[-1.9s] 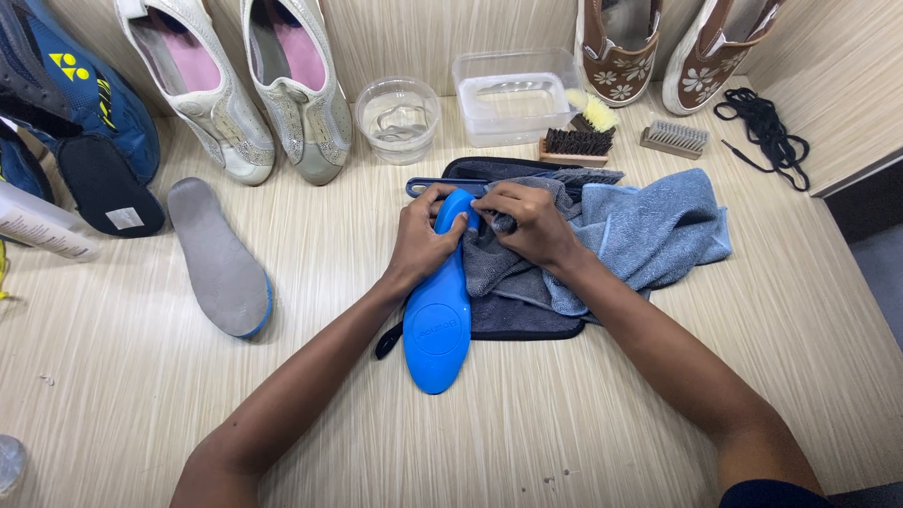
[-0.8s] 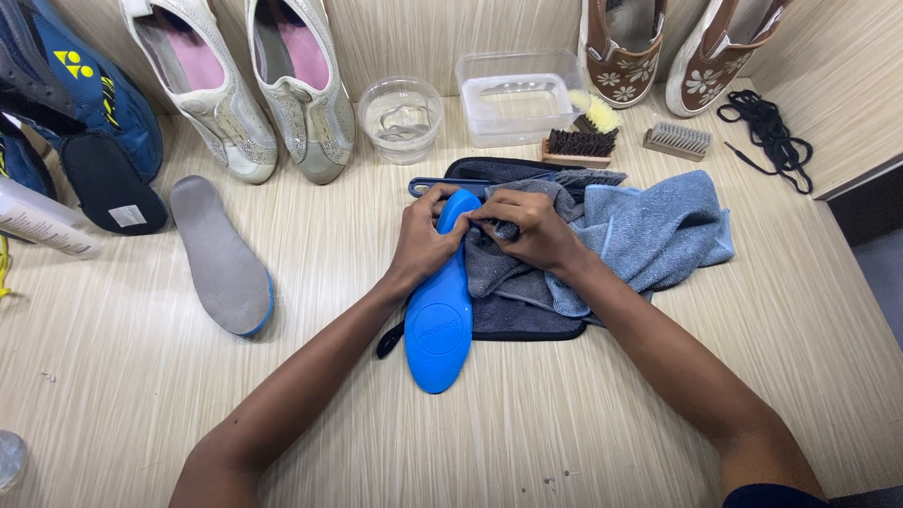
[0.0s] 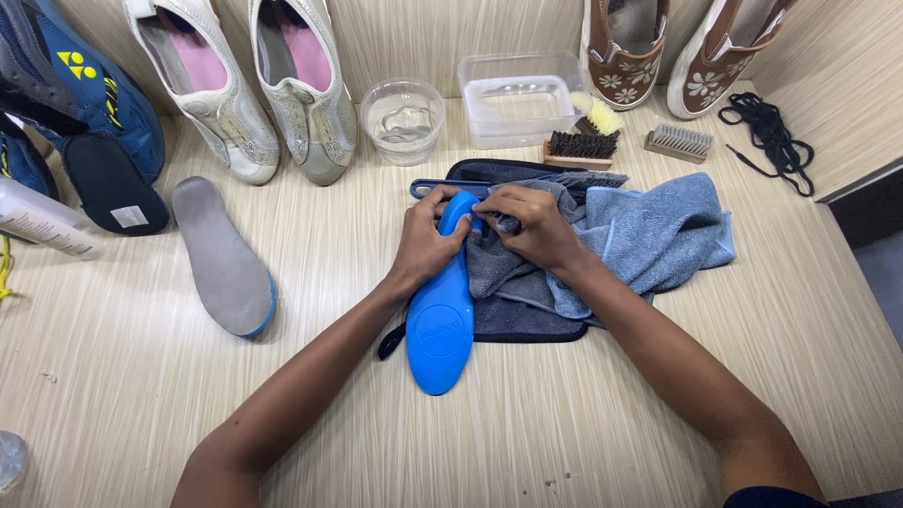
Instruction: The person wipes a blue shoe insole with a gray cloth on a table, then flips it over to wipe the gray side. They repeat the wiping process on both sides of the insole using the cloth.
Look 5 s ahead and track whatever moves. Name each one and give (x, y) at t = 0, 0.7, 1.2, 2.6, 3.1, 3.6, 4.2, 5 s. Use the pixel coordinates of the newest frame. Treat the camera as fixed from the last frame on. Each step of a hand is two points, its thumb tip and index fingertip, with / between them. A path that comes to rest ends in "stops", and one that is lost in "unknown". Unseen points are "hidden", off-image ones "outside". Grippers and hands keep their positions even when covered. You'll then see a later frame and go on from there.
gray cloth: (511, 261) (508, 260) (507, 258) (506, 253) (506, 250) (514, 210) (517, 205) (517, 190)
left hand: (467, 214)/(471, 195) (467, 215)/(470, 196) (466, 214)/(469, 194) (465, 209)/(469, 184) (467, 205)/(467, 180) (472, 204)/(464, 177) stops
right hand: (480, 212)/(474, 210) (478, 217)/(472, 212) (484, 206)/(509, 214) (479, 199)/(478, 188) (488, 186)/(481, 176) (507, 108)/(513, 105) (485, 101)/(489, 89) (484, 83)/(489, 76)

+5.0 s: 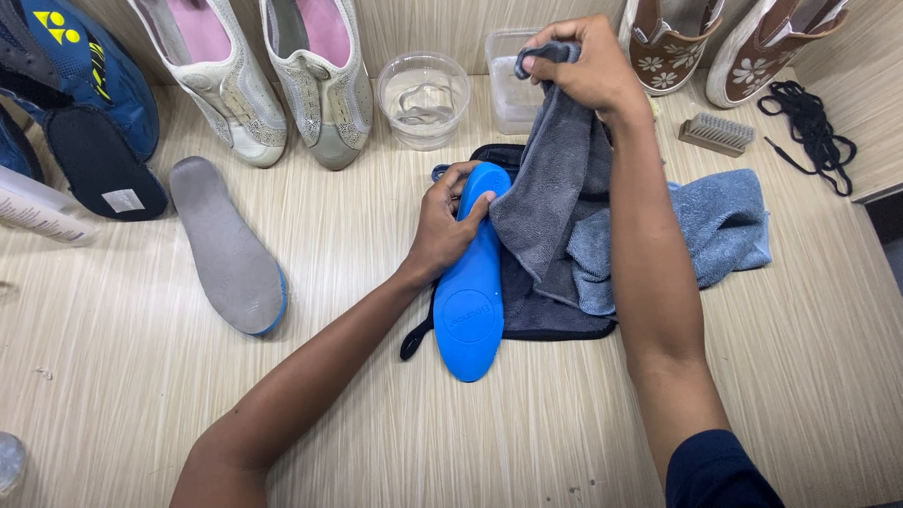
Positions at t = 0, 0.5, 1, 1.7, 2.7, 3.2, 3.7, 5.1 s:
blue insole with gray top side: (471, 272) (471, 277) (471, 277) (471, 281) (469, 276) (468, 280) (470, 281) (466, 293)
gray cloth: (547, 183) (533, 251) (533, 251) (535, 260) (527, 254) (532, 267) (531, 259) (604, 242)
right hand: (519, 64)/(524, 56) (504, 188)/(497, 179) (510, 194)/(501, 190) (507, 205)/(494, 197) (509, 188)/(501, 181) (494, 235)/(484, 226) (513, 195)/(509, 189) (672, 213)/(616, 174)

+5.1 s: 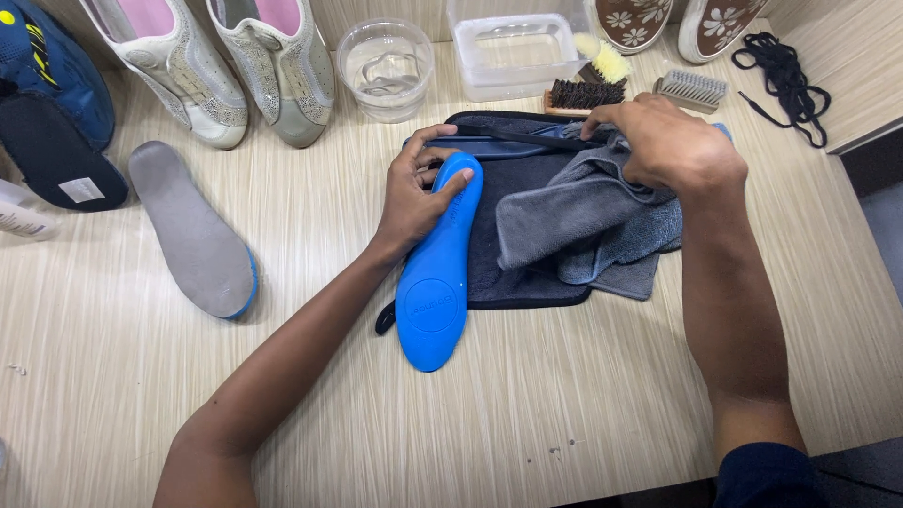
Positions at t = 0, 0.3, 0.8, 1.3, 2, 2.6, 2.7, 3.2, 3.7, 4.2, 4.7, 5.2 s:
blue insole with gray top side: (439, 264) (440, 263) (441, 255) (439, 236) (431, 236) (459, 240) (457, 237) (446, 231) (445, 234) (408, 223) (423, 239) (441, 237)
gray cloth: (576, 205) (574, 206) (514, 232) stops
light blue cloth: (649, 226) (649, 226) (691, 207) (709, 92) (533, 170) (580, 164) (581, 174) (575, 164) (572, 169) (563, 164) (556, 177) (586, 173)
left hand: (471, 172)/(454, 129) (471, 169)/(461, 135) (474, 176)/(450, 112) (469, 183)/(442, 117) (390, 150)/(411, 146) (476, 194)/(462, 149) (473, 188)/(460, 145) (451, 154)/(447, 134) (451, 158)/(443, 138) (397, 121)/(429, 142) (427, 145)/(437, 148) (421, 137)/(445, 137)
right hand: (643, 170)/(586, 134) (588, 160)/(603, 95) (680, 188)/(689, 160) (790, 20)/outside (425, 192)/(415, 158) (530, 112)/(504, 114) (499, 117)/(488, 138) (511, 127)/(497, 114) (460, 131)/(464, 145) (543, 116)/(515, 133) (441, 207)/(428, 191) (473, 136)/(459, 113)

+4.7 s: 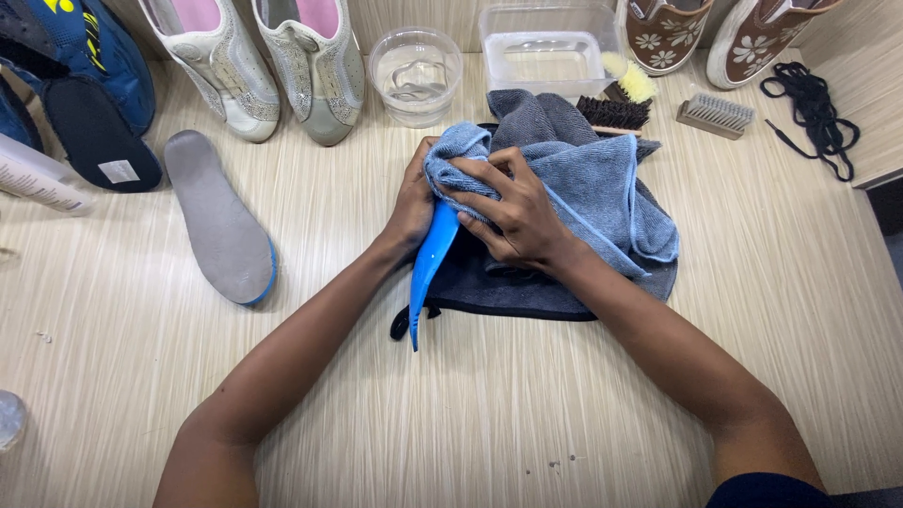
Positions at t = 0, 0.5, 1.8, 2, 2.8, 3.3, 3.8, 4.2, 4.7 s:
blue insole with gray top side: (436, 243) (454, 242) (460, 243) (454, 248) (454, 255) (461, 253) (454, 245) (455, 267) (455, 237)
gray cloth: (539, 120) (539, 120) (554, 219) (529, 215) (559, 207) (557, 178) (568, 179) (546, 205) (568, 168)
light blue cloth: (571, 190) (599, 188) (748, 224) stops
left hand: (447, 151)/(457, 155) (442, 144)/(466, 145) (446, 147)/(467, 145) (449, 145)/(472, 143) (498, 190)/(467, 145) (492, 177)/(487, 152) (438, 144)/(440, 146) (454, 178)/(490, 204) (485, 198)/(487, 227)
right hand: (456, 212)/(445, 196) (493, 146)/(481, 123) (530, 150)/(543, 141) (495, 142)/(497, 125) (468, 194)/(458, 152) (574, 142)/(550, 158) (623, 127)/(575, 118) (475, 215)/(487, 143) (582, 130)/(575, 113)

